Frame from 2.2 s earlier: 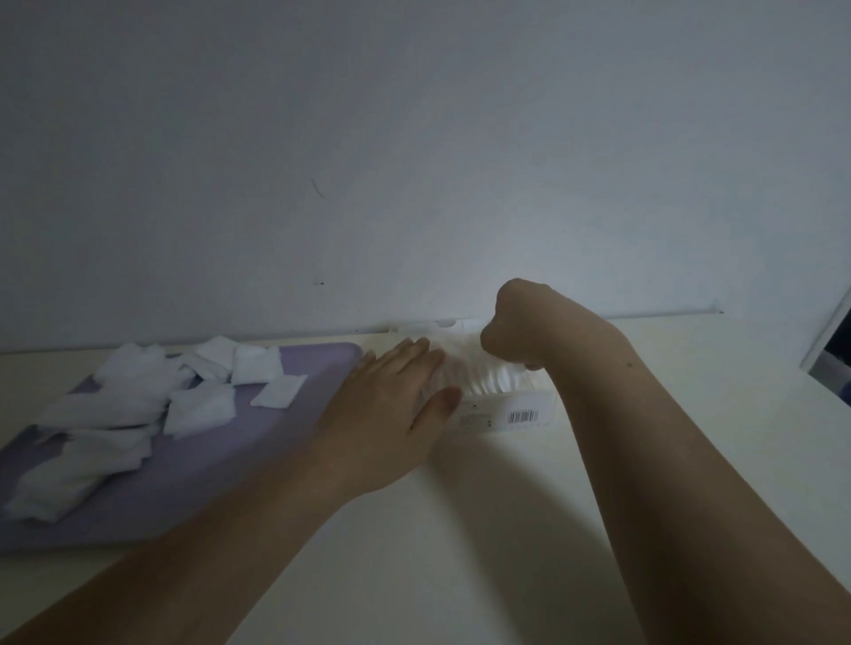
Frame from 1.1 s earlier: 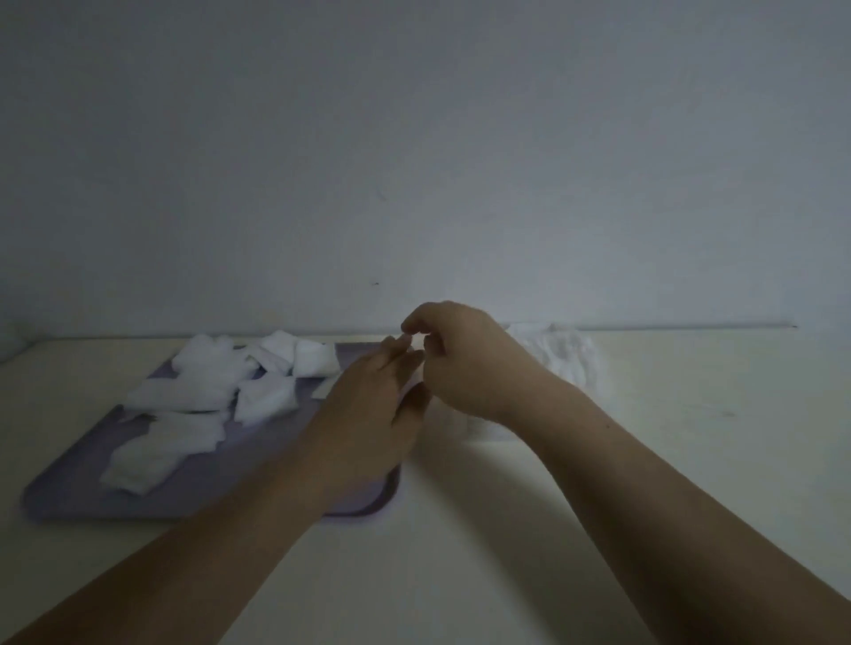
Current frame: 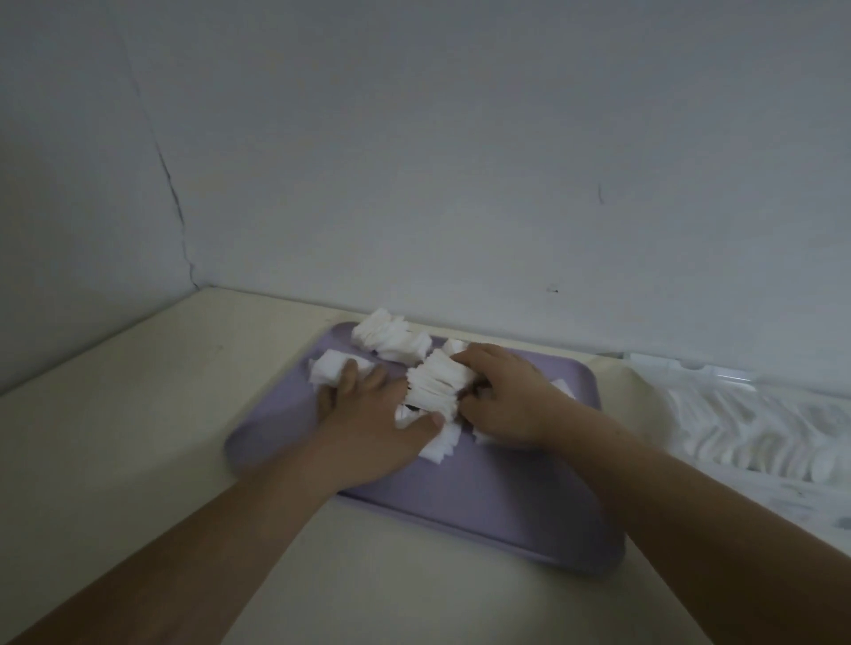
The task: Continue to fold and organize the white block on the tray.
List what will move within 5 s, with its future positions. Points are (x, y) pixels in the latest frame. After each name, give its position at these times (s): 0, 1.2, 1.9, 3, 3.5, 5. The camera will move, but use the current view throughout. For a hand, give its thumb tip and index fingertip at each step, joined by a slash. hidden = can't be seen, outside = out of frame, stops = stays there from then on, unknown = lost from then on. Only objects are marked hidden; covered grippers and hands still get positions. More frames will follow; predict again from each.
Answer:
stack of white cotton pads: (338, 368) (395, 380) (542, 462) (544, 468) (565, 447) (546, 457)
left hand: (441, 415)/(427, 375) (404, 395)/(396, 372) (534, 468)/(534, 440) (533, 452)/(539, 447) (547, 485)/(547, 435) (533, 449)/(529, 448)
right hand: (466, 405)/(449, 365) (517, 340)/(503, 335) (582, 459)/(580, 418) (564, 471)/(561, 442) (590, 449)/(587, 433) (577, 456)/(585, 433)

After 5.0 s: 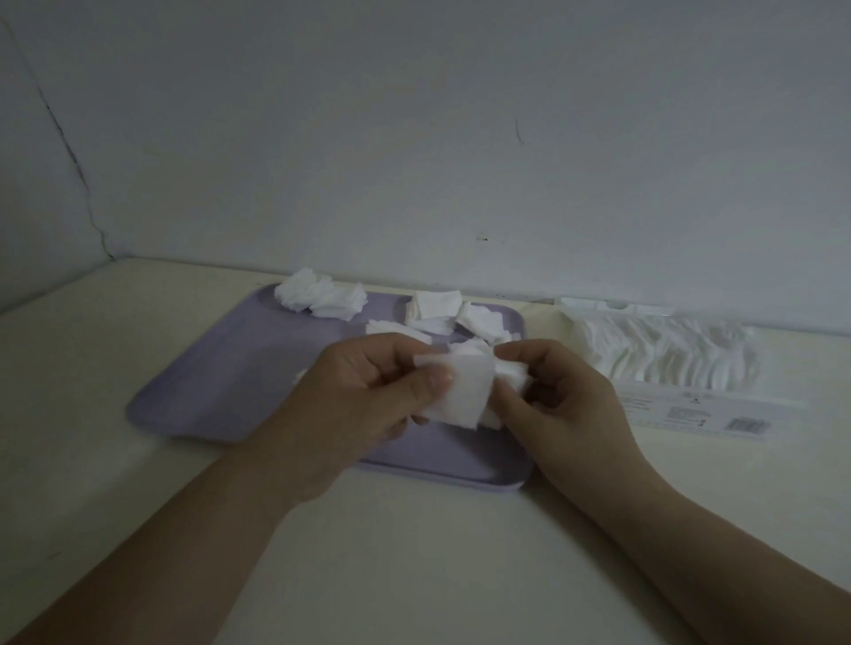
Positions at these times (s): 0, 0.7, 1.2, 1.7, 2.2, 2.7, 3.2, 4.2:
stack of white cotton pads: (465, 390) (475, 395) (463, 397) (458, 410) (473, 397) (487, 383) (489, 381) (467, 389)
left hand: (442, 375)/(442, 377) (461, 404)/(432, 368) (463, 422)/(465, 368) (454, 412)/(464, 376) (378, 384)/(373, 354) (410, 370)/(421, 338) (389, 301)/(407, 268) (466, 423)/(451, 357)
right hand: (492, 384)/(499, 360) (479, 412)/(487, 356) (483, 416)/(464, 360) (467, 417)/(467, 353) (479, 406)/(493, 377) (495, 390)/(508, 364) (495, 386)/(507, 362) (469, 440)/(472, 370)

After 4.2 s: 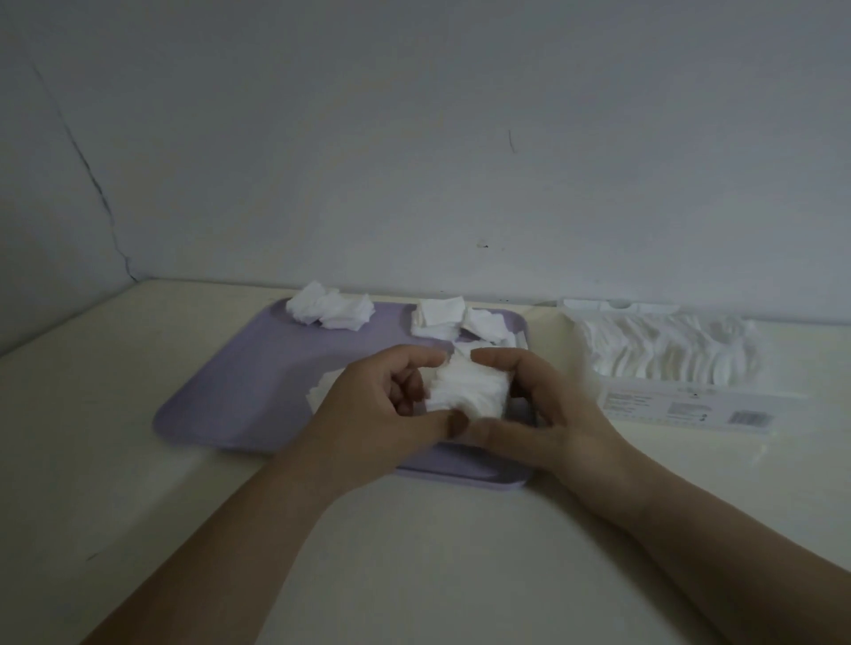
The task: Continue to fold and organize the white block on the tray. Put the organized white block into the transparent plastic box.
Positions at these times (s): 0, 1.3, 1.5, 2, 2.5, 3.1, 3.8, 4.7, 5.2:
stack of white cotton pads: (468, 391) (468, 401) (466, 405) (475, 406) (541, 294) (673, 336) (631, 342) (635, 354) hidden
stack of white cotton pads: (323, 391) (323, 391) (323, 391) (323, 391) (323, 391) (323, 391) (323, 391) (323, 391) (380, 391)
left hand: (468, 423)/(452, 361) (462, 434)/(468, 390) (469, 400)/(467, 370) (476, 362)/(431, 411) (534, 346)/(533, 307) (623, 359)/(621, 351) (619, 364)/(612, 358) (415, 373)/(414, 363) (395, 409)/(390, 382)
right hand: (470, 439)/(472, 372) (481, 446)/(475, 344) (474, 442)/(472, 387) (467, 440)/(470, 394) (543, 335)/(541, 291) (674, 323)/(685, 351) (626, 364)/(674, 369) (510, 388)/(490, 384) (476, 387)/(479, 321)

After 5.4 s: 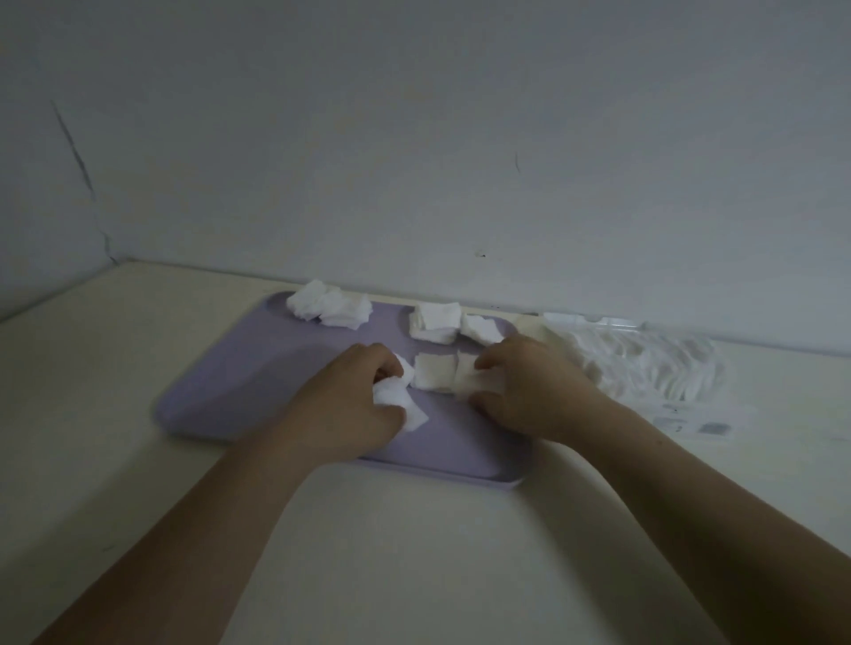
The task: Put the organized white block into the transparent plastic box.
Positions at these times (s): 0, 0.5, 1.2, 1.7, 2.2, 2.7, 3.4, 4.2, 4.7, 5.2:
stack of white cotton pads: (399, 396) (379, 394) (362, 352) (431, 381) (443, 384) (436, 401) (445, 394) (432, 409) (432, 411) (434, 405)
left hand: (403, 408)/(400, 383) (391, 390)/(394, 373) (366, 349)/(372, 331) (408, 373)/(414, 359) (424, 380)/(434, 363) (422, 414)/(411, 394) (398, 378)/(364, 387) (419, 422)/(418, 394) (423, 417)/(406, 368) (428, 422)/(426, 398)
right hand: (474, 402)/(475, 366) (421, 374)/(416, 350) (441, 341)/(449, 310) (444, 383)/(433, 377) (443, 379)/(453, 374) (455, 394)/(432, 373) (453, 390)/(438, 362) (453, 398)/(447, 368) (442, 411)/(433, 362) (445, 437)/(414, 356)

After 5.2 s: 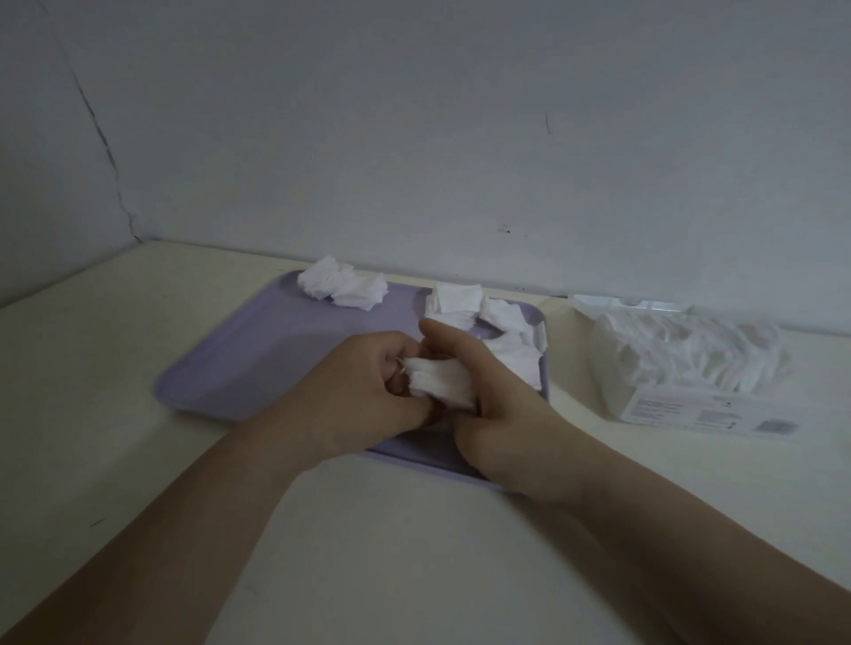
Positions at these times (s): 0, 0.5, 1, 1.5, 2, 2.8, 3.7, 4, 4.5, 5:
stack of white cotton pads: (440, 382) (567, 309) (558, 312) (512, 327) (496, 333) (493, 342) (481, 363) (511, 346) (498, 348) (480, 350)
left hand: (440, 406)/(439, 380) (456, 354)/(469, 337) (473, 364)/(467, 340) (429, 312)/(428, 304) (455, 357)/(459, 345) (447, 346)/(452, 336) (441, 342)/(436, 331) (480, 373)/(443, 368) (454, 383)/(435, 368) (458, 416)/(464, 389)
right hand: (459, 424)/(425, 333) (560, 323)/(573, 299) (554, 325)/(564, 306) (508, 341)/(513, 331) (496, 349)/(494, 331) (493, 348)/(496, 331) (469, 361)/(480, 343) (510, 336)/(514, 334) (504, 343)/(510, 336) (480, 366)/(492, 345)

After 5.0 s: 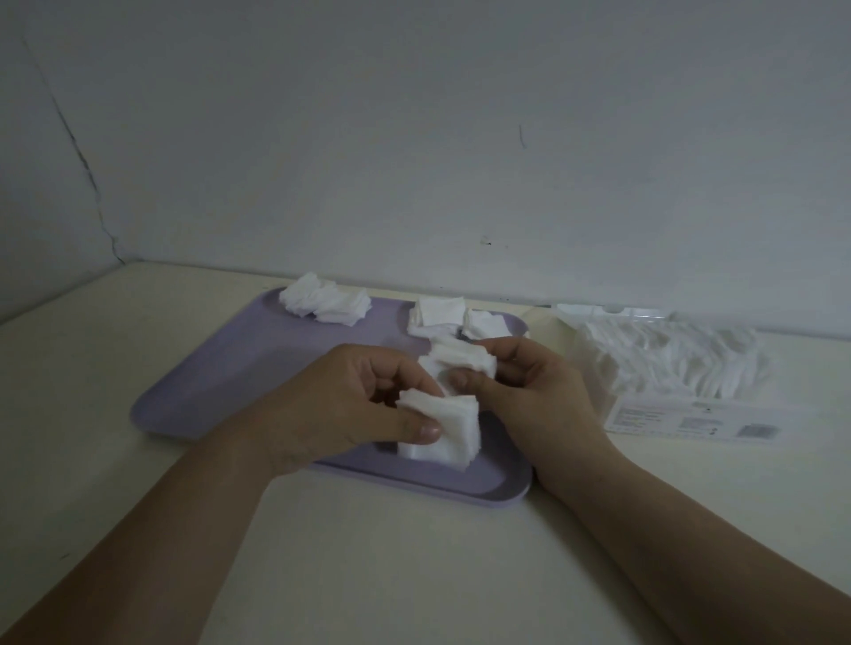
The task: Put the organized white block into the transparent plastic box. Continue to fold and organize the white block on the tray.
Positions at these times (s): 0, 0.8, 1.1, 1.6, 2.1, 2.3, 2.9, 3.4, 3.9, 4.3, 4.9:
stack of white cotton pads: (459, 363) (446, 390) (442, 386) (446, 391) (448, 380) (449, 386) (540, 317) (740, 364) (712, 385) (712, 384) (703, 357)
left hand: (435, 432)/(441, 404) (437, 416)/(423, 340) (444, 425)/(439, 375) (401, 348)/(412, 374) (444, 422)/(445, 379) (452, 427)/(449, 389) (520, 328)/(535, 326) (680, 391)/(695, 385) (684, 391)/(684, 379) (679, 394)/(678, 382) (474, 360)/(473, 347)
right hand: (459, 380)/(471, 357) (462, 409)/(454, 364) (463, 419)/(458, 320) (459, 416)/(439, 342) (460, 412)/(443, 337) (464, 418)/(447, 334) (549, 321)/(546, 319) (740, 369)/(741, 372) (705, 394)/(725, 375) (711, 364)/(727, 375) (511, 389)/(487, 358)

